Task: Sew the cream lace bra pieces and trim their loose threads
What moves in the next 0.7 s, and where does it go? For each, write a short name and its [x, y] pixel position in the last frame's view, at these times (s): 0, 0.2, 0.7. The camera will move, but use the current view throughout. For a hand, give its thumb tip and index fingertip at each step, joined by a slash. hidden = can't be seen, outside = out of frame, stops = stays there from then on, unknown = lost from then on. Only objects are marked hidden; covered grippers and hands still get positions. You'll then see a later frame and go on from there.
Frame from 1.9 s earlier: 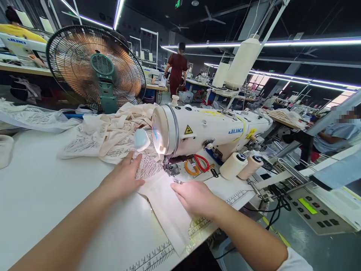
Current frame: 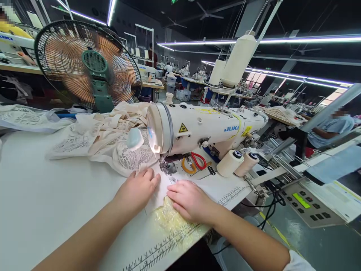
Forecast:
left hand: [150, 184]/[156, 181] [147, 180]/[159, 178] [158, 191]/[165, 191]
right hand: [173, 206]/[167, 198] [170, 202]/[165, 195] [172, 196]/[169, 186]

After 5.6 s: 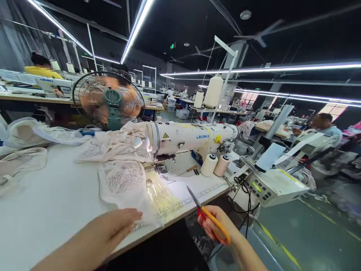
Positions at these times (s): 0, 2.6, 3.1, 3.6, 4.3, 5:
scissors with red and orange handles: [206, 216] outside outside outside outside outside
cream lace bra piece: [127, 187] hidden outside outside outside outside
cream lace bra piece: [104, 148] [127, 195] [128, 203] stops
right hand: [200, 215]/[199, 220] outside unknown

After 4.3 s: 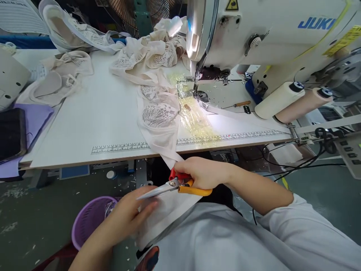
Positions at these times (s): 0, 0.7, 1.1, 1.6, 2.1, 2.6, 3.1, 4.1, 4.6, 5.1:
scissors with red and orange handles: [178, 184] [172, 174] [171, 173] [177, 172] [202, 197] [194, 197] [199, 189] [235, 175] [202, 184] [188, 193]
cream lace bra piece: [164, 215] [180, 204] [183, 205] [180, 207] [176, 204] [177, 209] [177, 206] [168, 196] [180, 195] [162, 210]
left hand: [157, 202]/[161, 197] [181, 184]/[173, 181] [183, 182]/[178, 178] [179, 184]/[175, 184] [173, 184]/[171, 190] [177, 188]/[173, 196] [175, 186]/[173, 192] [157, 193]/[157, 199] [173, 198]/[173, 203] [147, 207]/[150, 212]
right hand: [182, 190]/[179, 184] [185, 176]/[189, 170] [183, 175]/[190, 169] [183, 183]/[185, 171] [201, 221]/[209, 205] [191, 223]/[199, 205] [191, 212]/[204, 197] [219, 178]/[222, 175] [194, 191]/[191, 182] [188, 203]/[188, 196]

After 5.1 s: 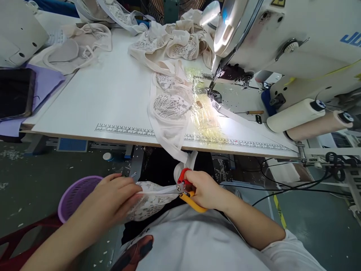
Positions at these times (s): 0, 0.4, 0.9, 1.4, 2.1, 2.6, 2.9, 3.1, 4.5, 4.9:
scissors with red and orange handles: [184, 189] [195, 195] [207, 193] [210, 181] [198, 191] [192, 188] [192, 189] [192, 189] [208, 200] [219, 183]
cream lace bra piece: [155, 199] [150, 201] [179, 196] [190, 200] [161, 208] [155, 208] [155, 210] [151, 213] [173, 223] [189, 181]
left hand: [141, 194]/[142, 199] [131, 193]/[131, 201] [170, 186]/[176, 167] [185, 187]/[188, 171] [176, 180]/[168, 189] [169, 178]/[162, 184] [170, 180]/[162, 186] [168, 180]/[160, 186] [165, 187]/[156, 189] [182, 147]/[174, 151]
right hand: [182, 199]/[184, 192] [185, 203]/[193, 197] [193, 203]/[197, 195] [185, 195]/[198, 182] [198, 223]/[205, 197] [187, 215]/[206, 192] [186, 214]/[205, 195] [185, 215]/[205, 193] [194, 208]/[205, 202] [215, 189]/[225, 187]

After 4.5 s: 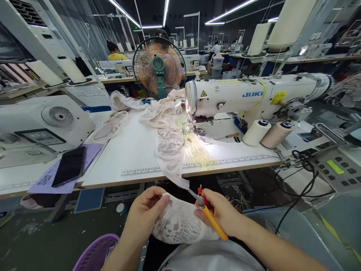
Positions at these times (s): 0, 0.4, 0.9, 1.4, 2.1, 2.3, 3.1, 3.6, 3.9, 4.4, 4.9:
scissors with red and orange handles: [205, 207] [217, 197] [190, 186] [215, 153] [223, 147] [223, 162] [196, 199] [202, 191] [204, 188] [206, 186] [205, 189]
cream lace bra piece: [180, 224] [191, 197] [159, 179] [160, 160] [161, 168] [156, 173] [186, 211] [192, 203] [193, 199] stops
left hand: [170, 195]/[166, 200] [179, 171]/[176, 176] [162, 150]/[155, 154] [141, 135]/[137, 139] [141, 139]/[139, 142] [140, 144]/[139, 146] [182, 197]/[182, 186] [188, 187]/[190, 191] [185, 186]/[184, 190] [187, 185]/[184, 191] [192, 188]/[193, 194]
right hand: [195, 214]/[203, 209] [216, 203]/[222, 199] [196, 195]/[193, 190] [210, 158]/[214, 157] [214, 154]/[221, 155] [218, 170]/[224, 168] [186, 206]/[196, 205] [189, 196]/[197, 196] [189, 195]/[198, 193] [192, 193]/[198, 194] [192, 197]/[198, 195]

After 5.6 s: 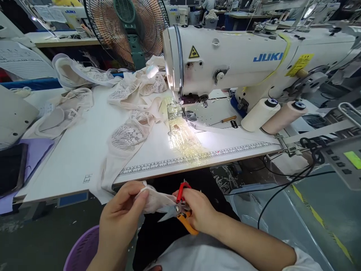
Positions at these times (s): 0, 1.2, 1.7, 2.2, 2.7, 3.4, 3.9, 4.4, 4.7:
scissors with red and orange handles: [180, 209] [224, 188] [229, 194] [221, 209] [198, 215] [200, 212] [196, 213] [194, 215] [194, 217]
cream lace bra piece: [155, 201] [155, 205] [163, 209] [153, 253] [167, 243] [168, 238] [169, 236] [171, 235] [173, 235]
right hand: [180, 213]/[176, 207] [212, 195]/[212, 191] [219, 192]/[222, 192] [216, 223]/[221, 218] [194, 249]/[210, 220] [194, 246]/[208, 216] [193, 248]/[204, 218] [199, 232]/[203, 218] [192, 235]/[201, 220]

